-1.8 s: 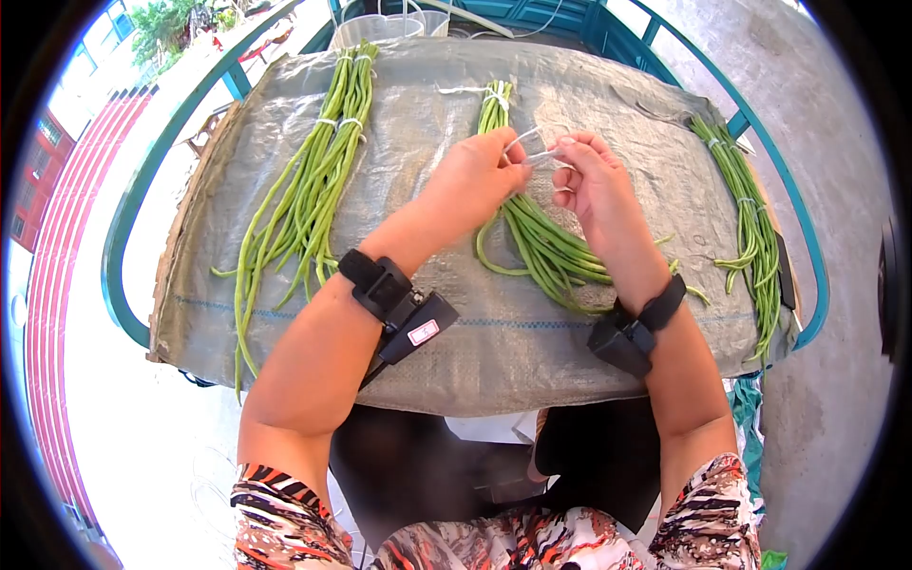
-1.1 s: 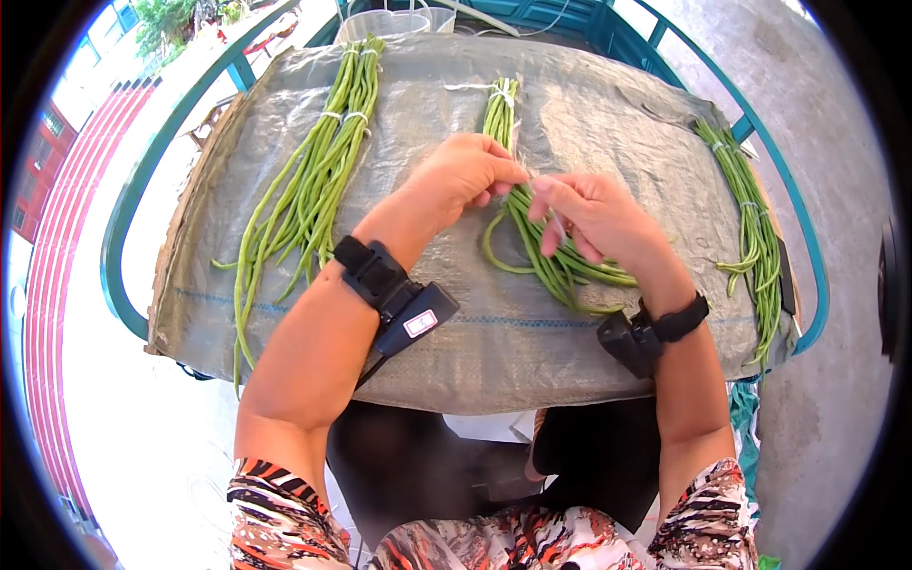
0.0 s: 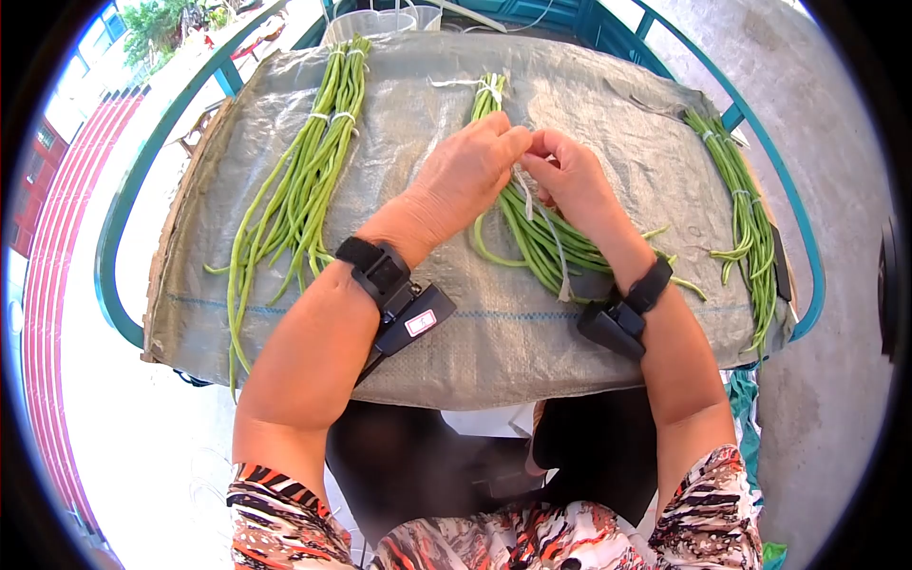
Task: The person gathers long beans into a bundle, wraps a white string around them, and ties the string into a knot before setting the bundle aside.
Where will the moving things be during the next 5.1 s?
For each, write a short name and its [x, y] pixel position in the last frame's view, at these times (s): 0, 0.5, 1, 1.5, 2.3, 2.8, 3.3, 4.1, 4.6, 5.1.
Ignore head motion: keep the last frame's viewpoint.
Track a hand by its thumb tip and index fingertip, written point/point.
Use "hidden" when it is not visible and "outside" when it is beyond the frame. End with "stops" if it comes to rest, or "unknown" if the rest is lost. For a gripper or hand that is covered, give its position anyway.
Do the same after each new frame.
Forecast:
bundle of long green beans: [516, 207] [517, 207] [523, 211] [529, 209] [522, 186] [535, 167] [537, 199] [515, 204] [515, 217] [512, 211]
white string: [527, 197] [522, 193] [523, 194] [525, 201] [524, 189] [549, 178] [535, 156] [525, 191] [516, 192] [509, 186]
left hand: [509, 163]/[514, 154] [514, 161]/[517, 154] [520, 170]/[520, 169] [506, 193]/[504, 182] [522, 191]/[529, 204] [530, 154]/[505, 175] [531, 143]/[552, 161] [512, 182]/[523, 197] [523, 196]/[526, 201] [518, 191]/[525, 198]
right hand: [523, 160]/[515, 151] [515, 167]/[511, 164] [535, 163]/[535, 156] [535, 159]/[531, 152] [491, 128]/[528, 121] [520, 88]/[501, 93] [537, 137]/[527, 148] [525, 101]/[511, 74] [496, 106]/[525, 125] [479, 104]/[481, 114]

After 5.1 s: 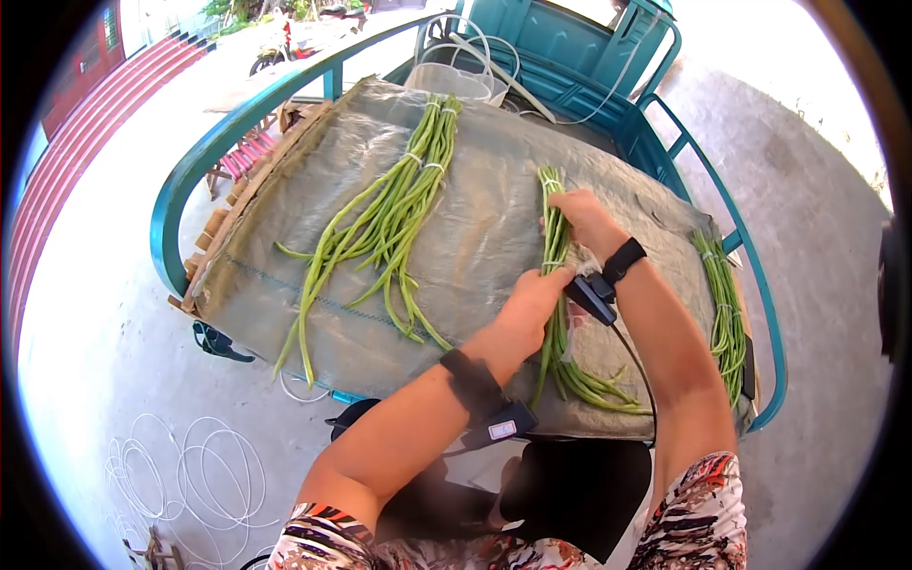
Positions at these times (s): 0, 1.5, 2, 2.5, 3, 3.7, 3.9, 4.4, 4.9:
bundle of long green beans: [554, 288] [452, 214] [448, 216] [448, 210] [448, 209] [447, 210] [452, 211] [488, 218] [525, 212]
white string: [557, 268] [457, 179] [451, 181] [454, 179] hidden hidden hidden hidden hidden
left hand: [570, 274]/[571, 280] [462, 219]/[452, 209] [462, 224]/[450, 212] [475, 234]/[456, 209] [474, 237]/[452, 209] [474, 248]/[459, 225] [471, 249]/[455, 221] [481, 260]/[469, 234] [502, 262]/[491, 223]
right hand: [548, 197]/[546, 205] [468, 127]/[470, 130] [465, 131]/[463, 134] [463, 154]/[469, 167] [456, 154]/[469, 142] [463, 198]/[459, 187] [477, 216]/[465, 209] [610, 349]/[599, 341] [723, 327]/[719, 323]

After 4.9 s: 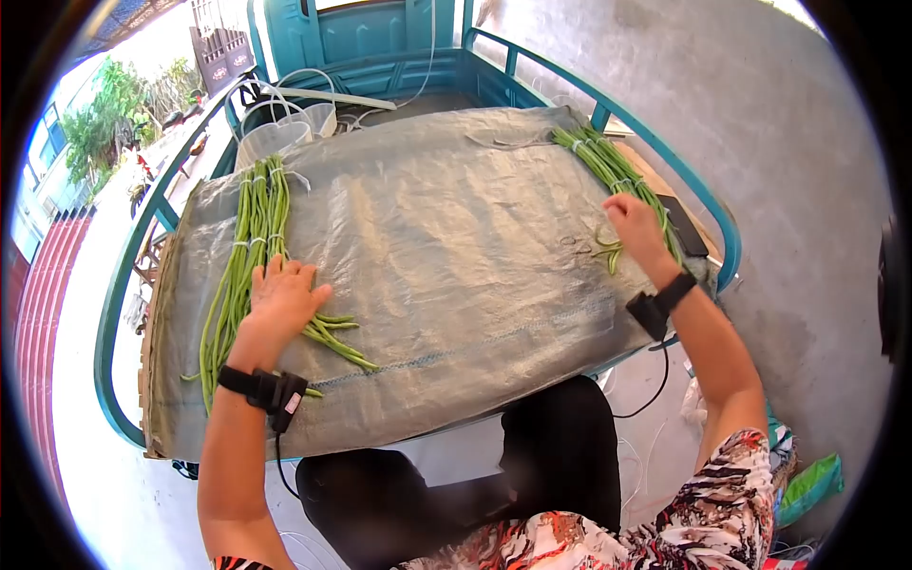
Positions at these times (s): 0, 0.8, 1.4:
bundle of long green beans: [616, 185] [596, 181] [520, 210]
left hand: [327, 294]/[309, 264] [405, 260]/[412, 254] [403, 260]/[410, 254]
right hand: [612, 210]/[607, 208] [598, 191]/[609, 189] [526, 218]/[522, 202]

